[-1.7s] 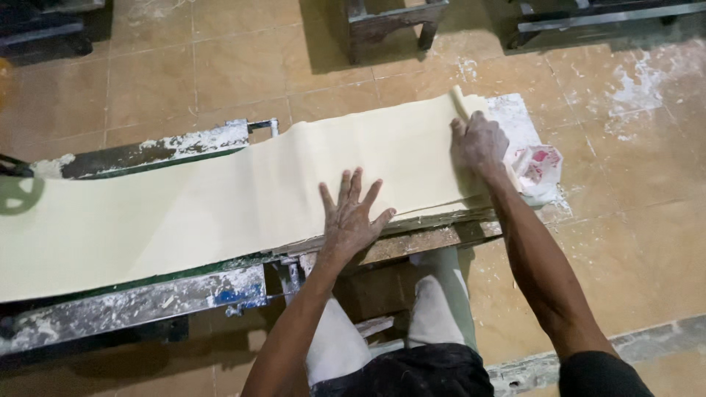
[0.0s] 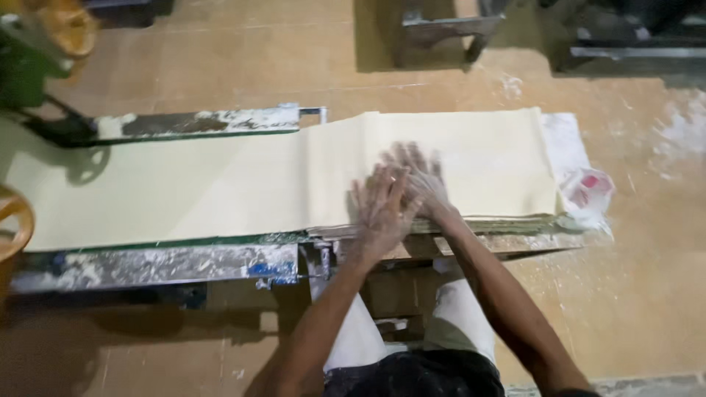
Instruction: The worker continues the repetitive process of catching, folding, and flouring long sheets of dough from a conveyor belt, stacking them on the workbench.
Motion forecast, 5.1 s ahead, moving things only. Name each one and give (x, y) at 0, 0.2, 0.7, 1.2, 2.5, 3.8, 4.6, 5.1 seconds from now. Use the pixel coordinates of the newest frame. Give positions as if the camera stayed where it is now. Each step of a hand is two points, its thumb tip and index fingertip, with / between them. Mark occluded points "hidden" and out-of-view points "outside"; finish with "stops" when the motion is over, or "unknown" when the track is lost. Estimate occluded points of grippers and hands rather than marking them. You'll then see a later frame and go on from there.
long pale dough sheet: (309, 182) (322, 185) (317, 192) (323, 183) stops
crumpled white flour bag with red print: (587, 193) (587, 193) (587, 193) (596, 201) (611, 70) (337, 137) (391, 184) (404, 165)
left hand: (414, 208)/(400, 182) (361, 201)/(352, 177) (377, 189)/(371, 158) (461, 215)/(463, 184) (557, 113)/(558, 48) (328, 150)/(324, 99) (384, 197)/(391, 162) (385, 244)/(378, 213)
right hand: (409, 183)/(412, 188) (483, 161)/(497, 136) (501, 172)/(526, 152) (599, 207)/(639, 198) (535, 105)/(540, 125) (595, 192)/(627, 205) (414, 207)/(411, 191) (436, 174)/(446, 173)

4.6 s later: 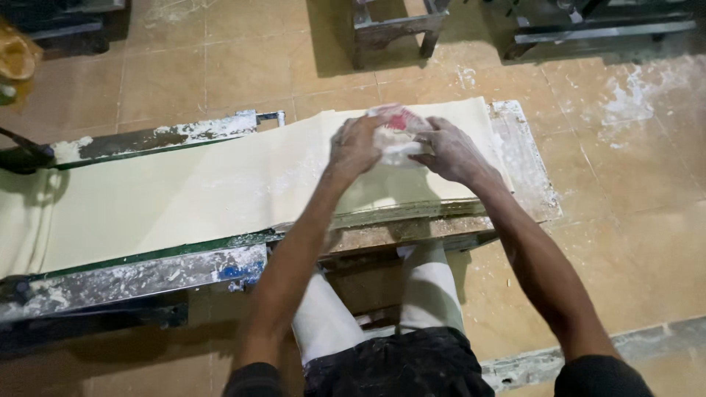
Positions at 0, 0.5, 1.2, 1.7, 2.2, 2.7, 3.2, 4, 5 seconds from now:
crumpled white flour bag with red print: (397, 132) (413, 116) (262, 158) (252, 155) (223, 191) (168, 303) outside hidden hidden
fuller white flour bag with red print: hidden hidden outside outside outside outside (194, 224) (607, 127) (587, 142)
left hand: (387, 155)/(399, 122) (382, 190)/(380, 162) (224, 345)/(223, 349) outside outside outside (270, 243)/(246, 243) (596, 109)/(585, 99) (613, 124)/(595, 120)
right hand: (414, 169)/(414, 155) (441, 142)/(450, 142) (308, 147)/(318, 138) (306, 162)/(303, 152) (288, 201)/(287, 194) outside (297, 183)/(300, 193) (597, 198)/(600, 195) (578, 130)/(595, 110)

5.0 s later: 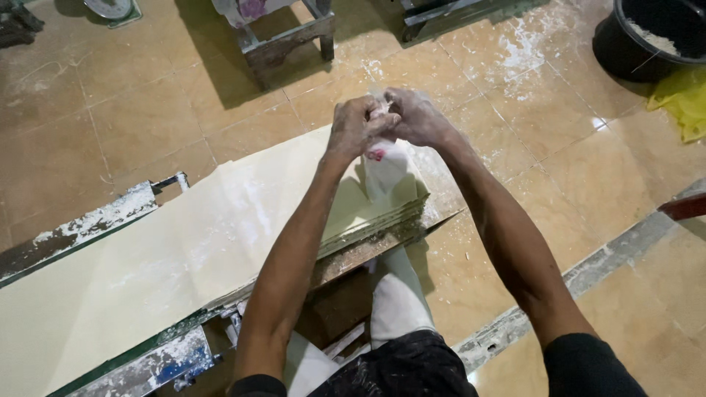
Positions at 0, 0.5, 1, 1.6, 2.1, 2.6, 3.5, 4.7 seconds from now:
long pale dough sheet: (193, 243) (193, 243) (193, 243) (193, 243) (193, 243) (193, 243) (193, 243) (209, 255)
fuller white flour bag with red print: (383, 158) (395, 150) (377, 137) (421, 117) (433, 140) (444, 142) (424, 138) hidden
left hand: (396, 125)/(382, 129) (383, 129)/(379, 133) (358, 146)/(353, 153) (392, 107)/(385, 109) (418, 120)/(419, 125) (427, 128)/(424, 115) (406, 162)/(413, 152) outside
right hand: (380, 140)/(381, 115) (389, 102)/(381, 100) (395, 116)/(390, 103) (425, 115)/(426, 118) (437, 111)/(436, 126) (458, 120)/(451, 113) (440, 131)/(435, 121) (324, 188)/(323, 169)

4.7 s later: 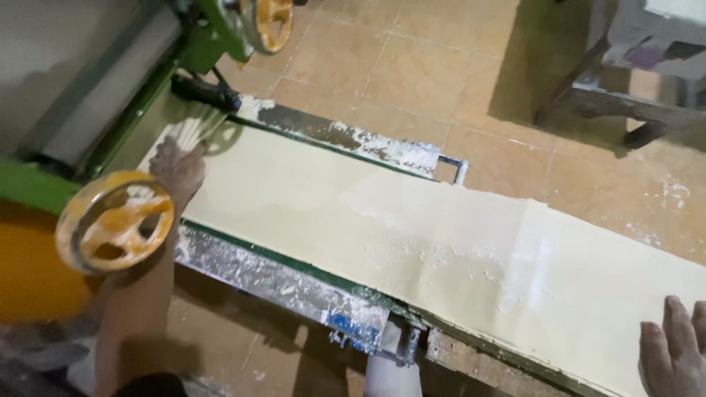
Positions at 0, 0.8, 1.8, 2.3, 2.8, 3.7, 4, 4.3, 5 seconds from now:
long pale dough sheet: (425, 243) (420, 239) (409, 228) (422, 222) (423, 234) (409, 228) (440, 238) (446, 238) (430, 239)
left hand: (204, 151)/(182, 144) (261, 179)/(257, 165) (272, 225)/(234, 226) (256, 227)/(241, 229) (253, 195)/(257, 196) (629, 374)/(607, 346) outside outside outside
right hand: (651, 332)/(669, 313) (660, 339)/(689, 314) (533, 306)/(541, 303) (312, 165)/(317, 151) (318, 152)/(322, 139) (626, 208)/(618, 195) outside outside outside

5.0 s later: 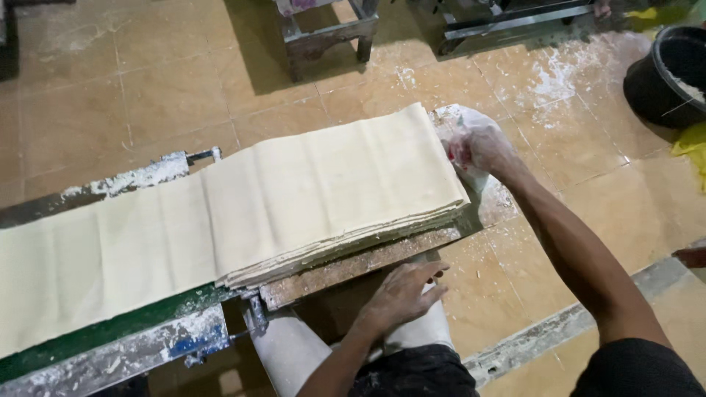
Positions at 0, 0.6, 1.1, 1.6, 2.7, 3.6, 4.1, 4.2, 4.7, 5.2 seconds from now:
long pale dough sheet: (226, 221) (226, 221) (226, 221) (226, 221) (217, 228) (163, 240) (226, 225) (227, 221) (220, 227) (220, 229)
left hand: (444, 295)/(449, 275) (289, 218)/(276, 203) (280, 145)/(272, 135) (338, 259)/(317, 226) (33, 342)/outside (274, 236)/(275, 233) (472, 230)/(450, 236) (486, 233)/(465, 235) (441, 231)/(441, 222) (451, 276)/(445, 242)
right hand: (470, 160)/(473, 161) (287, 199)/(292, 169) (306, 172)/(312, 150) (399, 193)/(400, 160) outside (248, 140)/(235, 131) (390, 124)/(384, 113) (400, 125)/(393, 112) (386, 167)/(392, 137) (457, 158)/(461, 153)

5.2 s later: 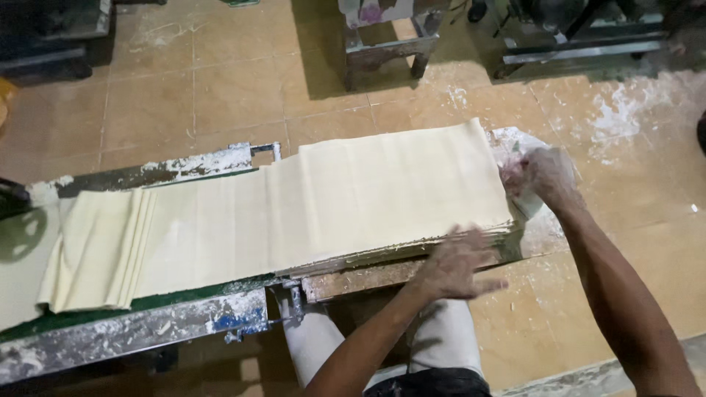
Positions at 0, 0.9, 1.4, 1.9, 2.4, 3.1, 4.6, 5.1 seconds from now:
long pale dough sheet: (270, 215) (270, 215) (270, 215) (270, 215) (270, 215) (236, 223) (264, 220) (212, 213)
left hand: (502, 292)/(497, 258) (359, 194)/(350, 179) (345, 184)/(333, 167) (397, 207)/(390, 184) (235, 229)/(214, 213) (62, 219)/(71, 202) (112, 291)/(97, 310) (171, 249)/(168, 265)
right hand: (513, 178)/(517, 173) (412, 174)/(427, 155) (355, 194)/(364, 164) (427, 187)/(435, 160) (437, 181)/(453, 159) (432, 180)/(447, 158) (135, 199)/(134, 190) (172, 157)/(179, 156)

